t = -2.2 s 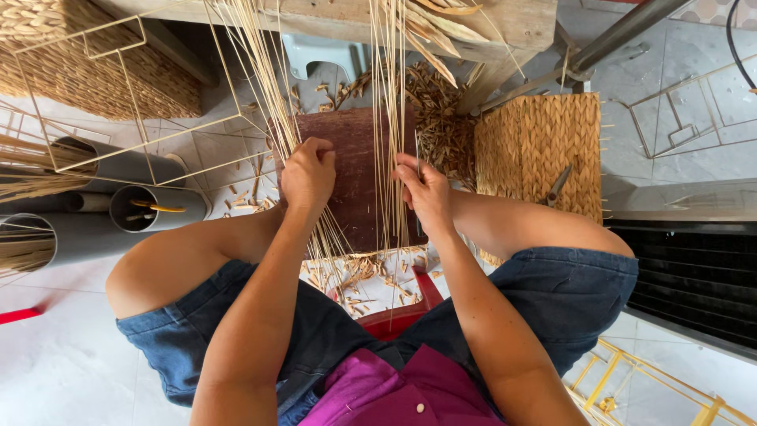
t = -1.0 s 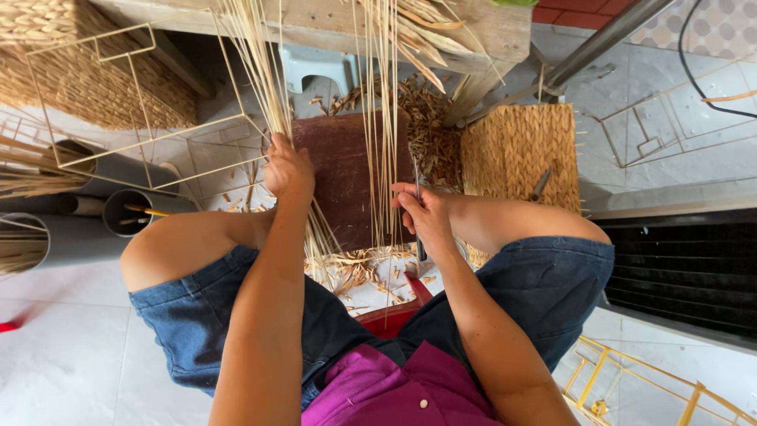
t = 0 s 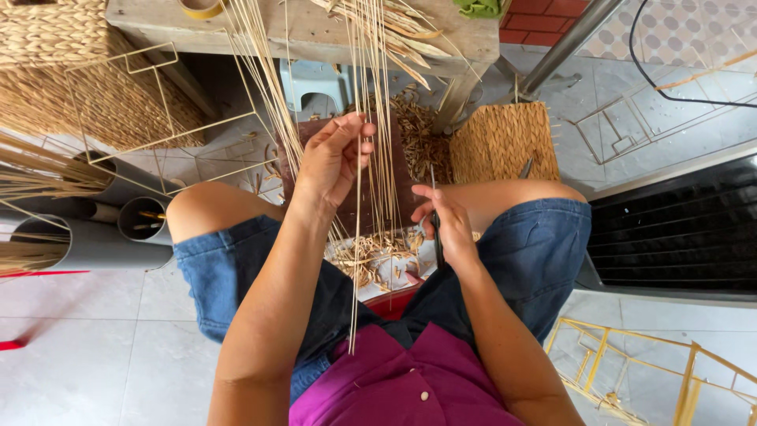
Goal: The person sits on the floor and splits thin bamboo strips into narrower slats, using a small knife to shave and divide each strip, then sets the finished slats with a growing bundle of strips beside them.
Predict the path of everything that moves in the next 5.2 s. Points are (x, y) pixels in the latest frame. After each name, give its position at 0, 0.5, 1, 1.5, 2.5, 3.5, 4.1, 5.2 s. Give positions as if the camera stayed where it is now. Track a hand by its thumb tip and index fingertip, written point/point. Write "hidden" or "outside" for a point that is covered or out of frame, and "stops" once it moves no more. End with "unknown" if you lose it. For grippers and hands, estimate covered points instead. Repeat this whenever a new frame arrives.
small knife with black handle: (436, 217) (437, 240) (442, 247) (402, 261) (612, 225) (524, 221) (476, 252) (421, 259)
thin bamboo strip: (358, 166) (391, 159) (384, 143) (437, 221) (370, 224) (398, 241) (395, 216) (411, 222)
left hand: (352, 119)/(361, 117) (385, 141)/(387, 139) (340, 174)/(348, 178) (350, 282)/(357, 260) (273, 283)/(281, 276) (324, 282)/(325, 270) (340, 274)/(351, 271) (343, 282)/(352, 283)
right hand: (437, 191)/(415, 189) (411, 239)/(405, 240) (434, 236)/(420, 201) (392, 259)/(383, 233) (639, 199)/(638, 177) (526, 201)/(521, 178) (469, 246)/(453, 209) (409, 250)/(395, 226)

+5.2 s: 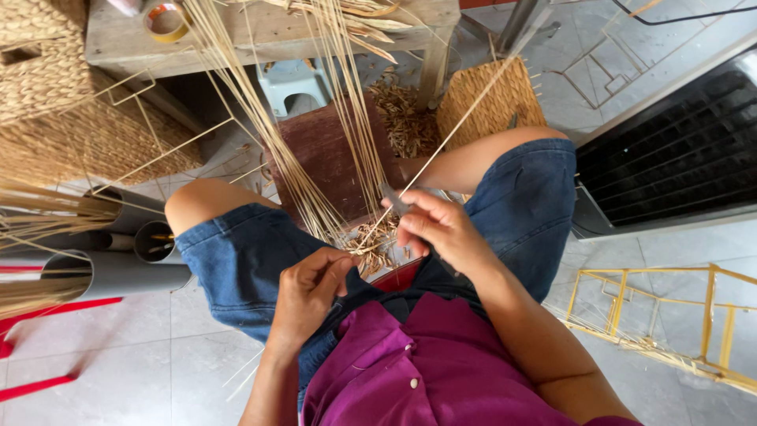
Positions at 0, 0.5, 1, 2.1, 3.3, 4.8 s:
small knife with black handle: (419, 227) (530, 164) hidden (537, 160) (494, 187) (422, 198)
thin bamboo strip: (402, 193) (389, 210) (386, 160) (310, 190) (508, 134) (387, 153)
left hand: (347, 262)/(356, 261) (290, 280)/(298, 278) (313, 249)/(322, 248) (265, 247)/(268, 245) (430, 273)/(432, 233) (331, 221)/(340, 214)
right hand: (405, 220)/(388, 201) (530, 142)/(526, 119) (382, 228)/(360, 203) (543, 130)/(542, 112) (482, 165)/(476, 168) (418, 181)/(396, 166)

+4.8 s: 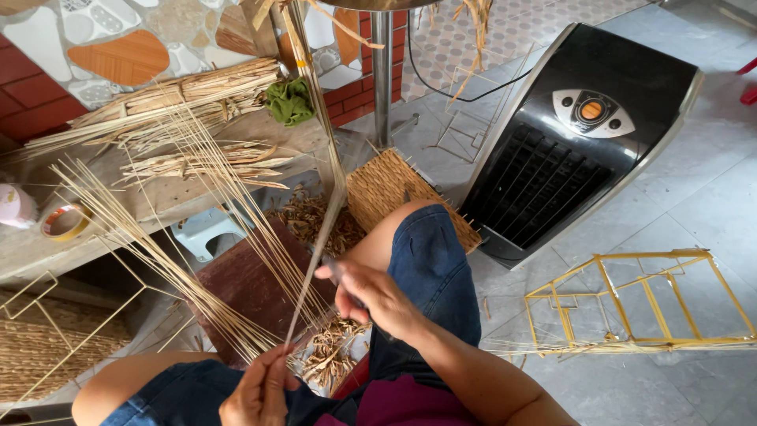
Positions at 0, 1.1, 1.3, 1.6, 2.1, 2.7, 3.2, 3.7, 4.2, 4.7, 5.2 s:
small knife with black handle: (355, 296) (433, 229) (389, 274) (314, 349) (400, 248) (331, 346) (391, 267) (433, 236) (346, 318) (443, 231) (439, 235)
thin bamboo strip: (312, 266) (265, 296) (259, 300) (324, 261) (311, 309) (317, 286) (322, 315) (257, 318) (348, 270) (317, 314) (315, 305)
right hand: (345, 282)/(321, 276) (424, 202)/(412, 187) (342, 294)/(318, 273) (302, 351)/(281, 347) (388, 230)/(374, 219) (320, 343)/(297, 330) (377, 254)/(361, 243) (417, 217)/(404, 201) (334, 319)/(314, 315) (432, 207)/(422, 195) (342, 324)/(319, 309)

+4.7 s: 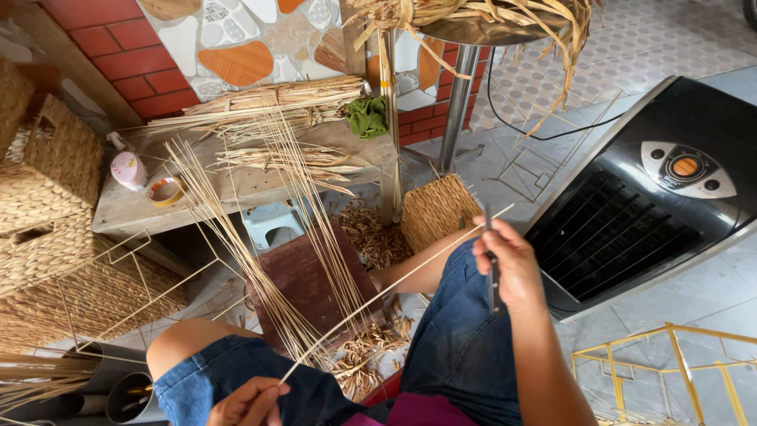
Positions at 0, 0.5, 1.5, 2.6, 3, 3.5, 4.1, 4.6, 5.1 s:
small knife with black handle: (492, 260) (488, 264) (479, 271) (450, 320) (447, 320) (440, 317) (414, 300) (358, 342) (391, 309)
thin bamboo strip: (355, 314) (356, 304) (192, 314) hidden hidden hidden hidden hidden hidden
thin bamboo strip: hidden hidden hidden (261, 239) (285, 233) (268, 180) (122, 280) (364, 266) (363, 297)
left hand: (273, 389)/(281, 387) (321, 357)/(332, 352) (188, 308)/(200, 297) (278, 245)/(256, 239) (286, 226)/(286, 229) (265, 176)/(273, 173) (106, 205)/(136, 190) (315, 339)/(322, 332) (317, 351)/(323, 349)
right hand: (486, 235)/(478, 221) (379, 328)/(360, 308) (476, 249)/(467, 239) (434, 302)/(424, 298) (431, 303)/(420, 298) (426, 296)/(413, 295) (405, 279)/(391, 274) (353, 339)/(333, 313) (382, 295)/(365, 287)

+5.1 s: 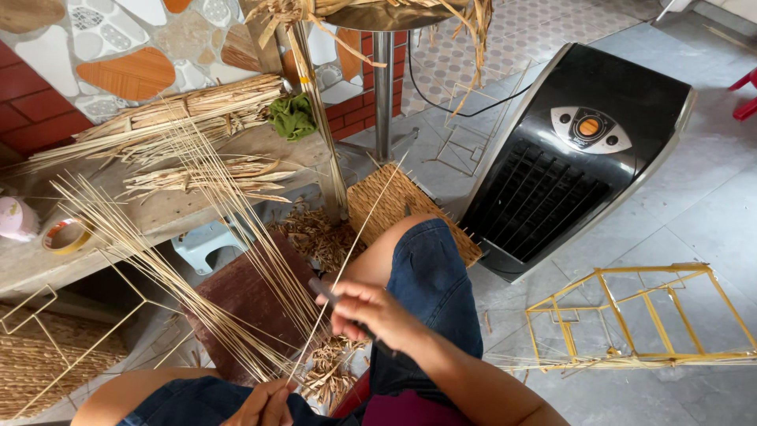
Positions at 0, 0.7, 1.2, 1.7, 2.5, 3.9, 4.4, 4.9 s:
small knife with black handle: (352, 317) (394, 289) (373, 318) (457, 249) (370, 357) (381, 333) (415, 277) (471, 230)
thin bamboo strip: (322, 310) (299, 314) (334, 332) (336, 365) (333, 359) (350, 333) (350, 335) (318, 358)
left hand: (284, 378)/(290, 374) (278, 386)/(282, 378) (305, 407)/(310, 398) outside (309, 422)/(309, 404) outside/(330, 417) outside outside
right hand: (340, 305)/(321, 301) (376, 272)/(359, 251) (359, 302)/(340, 296) (449, 218)/(438, 204) (357, 348)/(333, 337) (368, 326)/(348, 318) (403, 264)/(387, 248) (463, 207)/(456, 184)

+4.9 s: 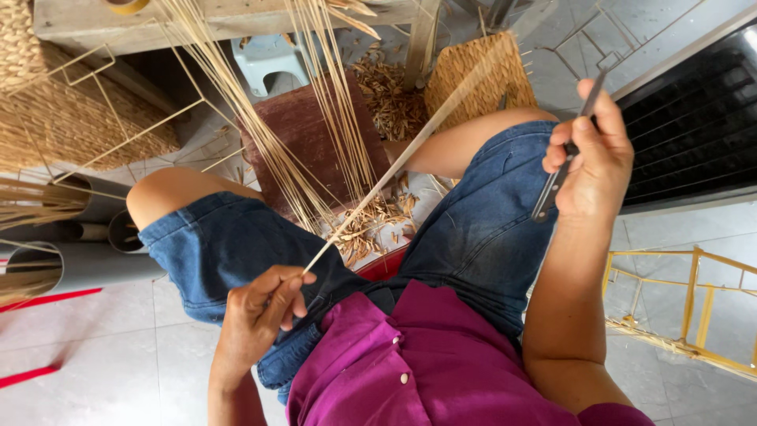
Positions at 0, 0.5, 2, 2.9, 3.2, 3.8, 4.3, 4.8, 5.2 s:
small knife with black handle: (569, 148) (387, 236) (389, 232) (493, 169) (561, 148) (390, 239) (511, 158) (420, 217) (432, 196)
thin bamboo strip: (355, 213) (389, 191) (371, 183) (375, 206) (341, 203) (376, 198) (359, 223) (299, 269) (328, 158)
left hand: (296, 279)/(310, 278) (328, 258)/(342, 256) (320, 246)/(332, 243) (301, 267)/(311, 265) (279, 270)/(292, 270) (328, 254)/(341, 252) (292, 277)/(301, 274) (308, 268)/(307, 264) (281, 259)/(282, 251)
right hand: (576, 117)/(584, 84) (382, 234)/(358, 208) (385, 227)/(363, 195) (492, 150)/(479, 123) (568, 117)/(568, 83) (377, 226)/(352, 209) (512, 134)/(502, 113) (405, 227)/(400, 205) (400, 199)/(414, 199)

